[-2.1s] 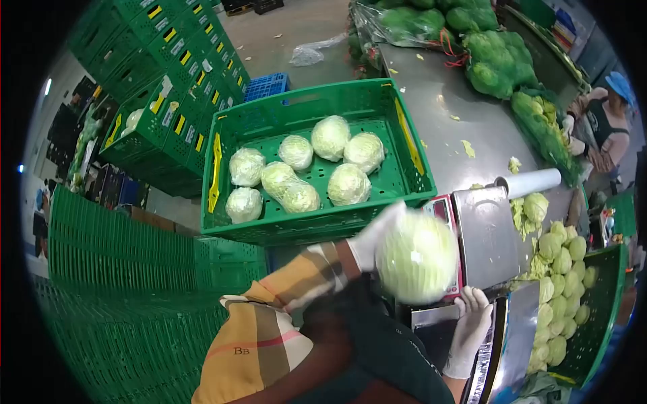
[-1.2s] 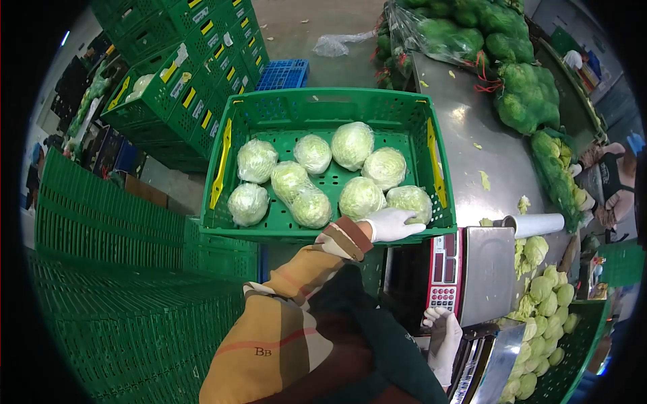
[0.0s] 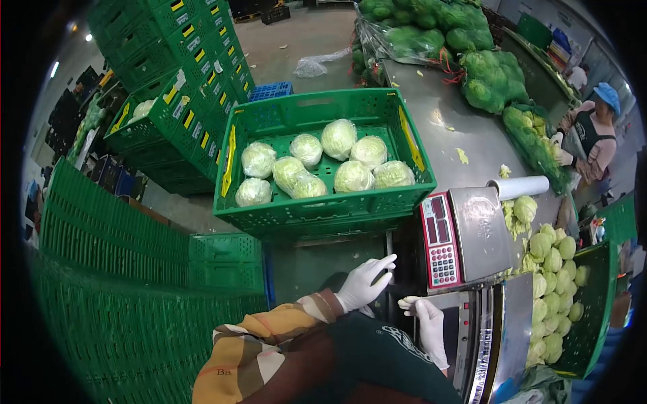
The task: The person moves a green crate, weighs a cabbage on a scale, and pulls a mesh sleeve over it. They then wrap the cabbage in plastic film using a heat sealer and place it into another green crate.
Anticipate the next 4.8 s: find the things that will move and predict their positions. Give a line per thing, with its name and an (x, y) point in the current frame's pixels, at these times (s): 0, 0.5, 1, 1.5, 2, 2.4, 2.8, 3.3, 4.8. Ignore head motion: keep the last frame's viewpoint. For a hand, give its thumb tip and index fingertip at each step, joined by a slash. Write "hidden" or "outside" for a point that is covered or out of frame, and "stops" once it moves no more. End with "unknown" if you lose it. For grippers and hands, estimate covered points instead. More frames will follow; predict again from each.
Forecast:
left hand: (388, 277)/(395, 258) (358, 306)/(360, 285) (237, 223)/(232, 206) (216, 187)/(211, 176) (204, 207)/(192, 200) (207, 265)/(204, 265) (225, 263)/(232, 267) (226, 261)/(223, 271) unknown
right hand: (419, 300)/(406, 300) (395, 334)/(383, 334) (320, 235)/(319, 229) (284, 203)/(294, 189) (286, 210)/(289, 195) (287, 204)/(291, 190) (265, 205)/(264, 190) (252, 192)/(259, 185) unknown

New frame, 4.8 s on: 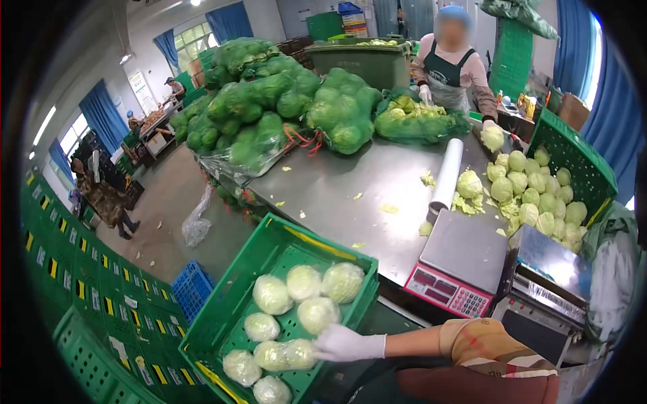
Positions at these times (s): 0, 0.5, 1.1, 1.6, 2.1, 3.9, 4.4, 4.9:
green folding crate: hidden (272, 287) (259, 317) (253, 326) (263, 347) (318, 358) stops
yellow cabbage leaf scrap: hidden hidden hidden hidden (354, 348) hidden (448, 231) (448, 231)

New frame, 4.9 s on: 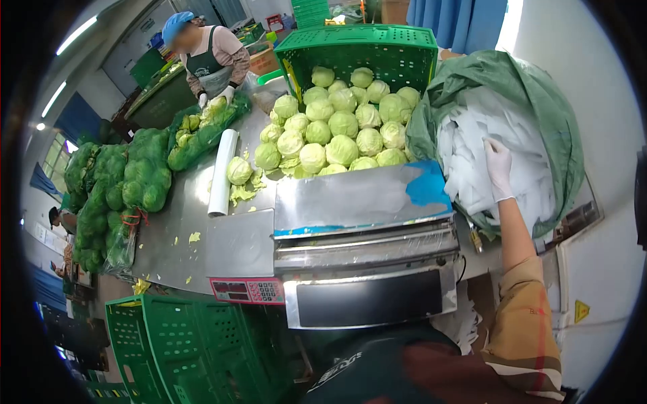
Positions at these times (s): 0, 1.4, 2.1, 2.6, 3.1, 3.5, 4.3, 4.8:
green cabbage: hidden (279, 143) (238, 228) (232, 236) stops
white foam mesh sleeve: hidden (507, 111) (365, 253) (323, 287) (304, 298) (238, 333) (216, 287) (236, 236)

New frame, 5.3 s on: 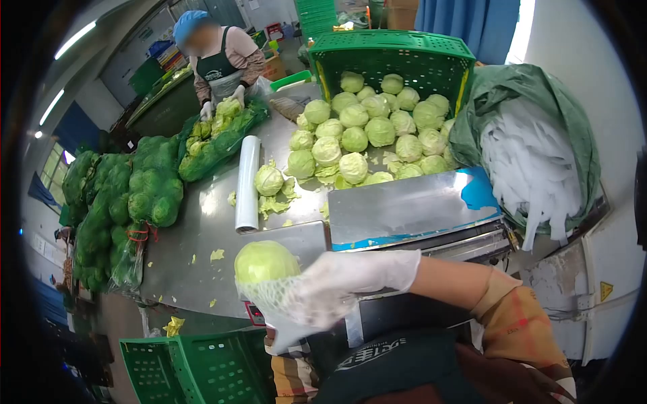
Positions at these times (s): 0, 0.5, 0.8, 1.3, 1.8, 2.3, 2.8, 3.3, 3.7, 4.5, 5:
green cabbage: (267, 273) (371, 256) (433, 199) (438, 206) (438, 206) (438, 206) (432, 204) (433, 312) (419, 311) (388, 323) (355, 346)
white foam mesh sleeve: (283, 303) (375, 269) (424, 201) (435, 207) (435, 207) (435, 207) (435, 205) (439, 310) (431, 308) (402, 328) (363, 349)
clear plastic film sheet: hidden hidden hidden hidden (440, 249) (481, 209) (440, 208) (443, 300) (439, 307) (408, 325) (371, 345)
left hand: (284, 277)/(267, 258) (367, 259)/(376, 241) (395, 202)/(405, 203) (387, 232)/(381, 219) (386, 262)/(389, 249) (411, 206)/(418, 201) (439, 220)/(416, 177) (425, 290)/(436, 307) (398, 339)/(401, 335) (331, 346)/(339, 353) (316, 341)/(320, 344)
right hand: (303, 292)/(299, 304) (397, 226)/(387, 230) (469, 185)/(450, 182) (488, 213)/(488, 190) (495, 237)/(484, 233) (556, 192)/(546, 189) (461, 219)/(449, 180) (467, 276)/(453, 309) (490, 306)/(484, 303) (462, 264)/(457, 273) (400, 307)/(402, 305)

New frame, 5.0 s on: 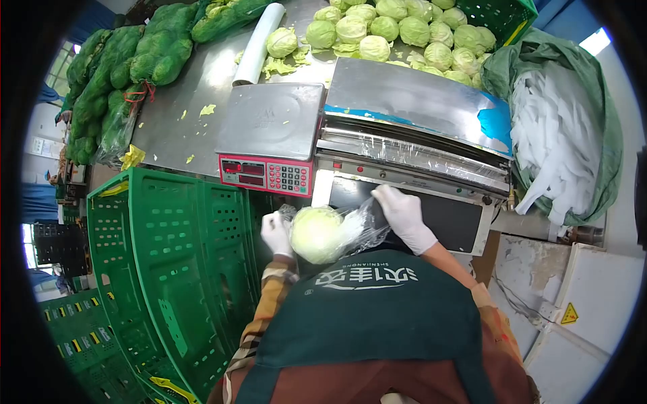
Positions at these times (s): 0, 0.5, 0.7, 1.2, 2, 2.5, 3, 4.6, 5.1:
green cabbage: (317, 234) (331, 255) (345, 268) (346, 243) (126, 228) stops
white foam mesh sleeve: (322, 234) (330, 256) (343, 269) (347, 243) (124, 229) stops
clear plastic film sheet: (332, 231) (334, 253) (349, 267) (348, 243) (124, 229) stops
pale green cabbage: hidden hidden hidden hidden hidden (354, 21) hidden (255, 104) (255, 104)
white foam mesh sleeve: hidden hidden hidden hidden hidden hidden hidden (421, 202) (422, 146)
left hand: (278, 212)/(281, 217) (313, 207)/(320, 204) (344, 238)/(362, 221) (342, 221)/(361, 207) (214, 80)/(192, 55) (361, 27)/(341, 5) unknown
right hand: (376, 197)/(379, 195) (318, 217)/(312, 213) (312, 241)/(308, 230) (404, 177)/(385, 175) (503, 185)/(504, 178) (535, 181)/(532, 181) unknown

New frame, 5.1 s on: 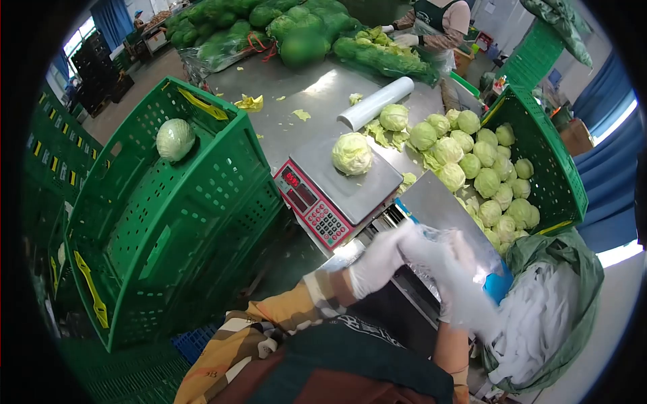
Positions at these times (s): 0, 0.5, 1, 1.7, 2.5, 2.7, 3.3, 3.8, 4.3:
pale green cabbage: (352, 154) (352, 154) (342, 159) (414, 244) (473, 258) (468, 257) (464, 251) stops
white foam mesh sleeve: (450, 278) (360, 187) (318, 186) (409, 240) (462, 250) stops
clear plastic film sheet: hidden hidden hidden hidden hidden hidden (446, 286) (444, 285) (496, 252)
left hand: (404, 220)/(427, 225) (333, 189)/(333, 189) (339, 165)/(343, 153) (418, 212)/(444, 221) (478, 239)/(478, 239) (477, 243)/(481, 238) (414, 229)/(434, 223) (408, 238)/(412, 237) (475, 192)/(476, 184)
right hand: (455, 238)/(443, 240) (403, 149)/(399, 158) (360, 146)/(346, 153) (451, 216)/(441, 220) (488, 275)/(490, 268) (490, 274)/(490, 272) (486, 325)/(494, 308) (475, 326)/(475, 320) (532, 286)/(534, 274)

